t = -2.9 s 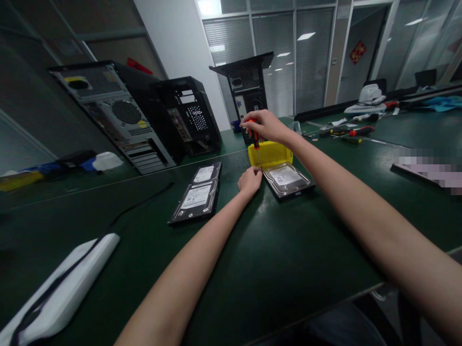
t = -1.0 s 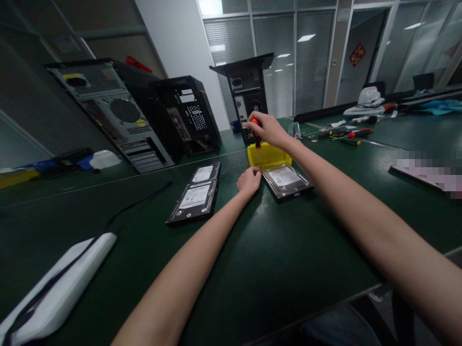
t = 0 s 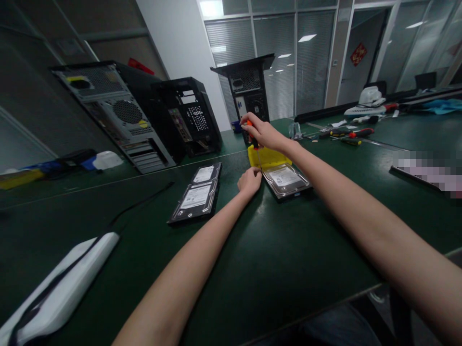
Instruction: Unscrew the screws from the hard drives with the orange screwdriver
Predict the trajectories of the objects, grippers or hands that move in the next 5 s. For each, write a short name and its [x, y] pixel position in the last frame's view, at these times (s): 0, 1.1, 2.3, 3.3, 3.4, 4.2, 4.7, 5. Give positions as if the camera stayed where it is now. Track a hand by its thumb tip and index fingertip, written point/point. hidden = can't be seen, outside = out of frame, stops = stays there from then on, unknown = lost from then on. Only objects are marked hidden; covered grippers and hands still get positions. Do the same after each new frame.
right hand: [244, 127]/[241, 127] [245, 122]/[247, 128] [242, 125]/[244, 129] [246, 120]/[246, 128] [248, 117]/[246, 129] [245, 124]/[242, 125] [242, 125]/[245, 130] [243, 120]/[245, 129]

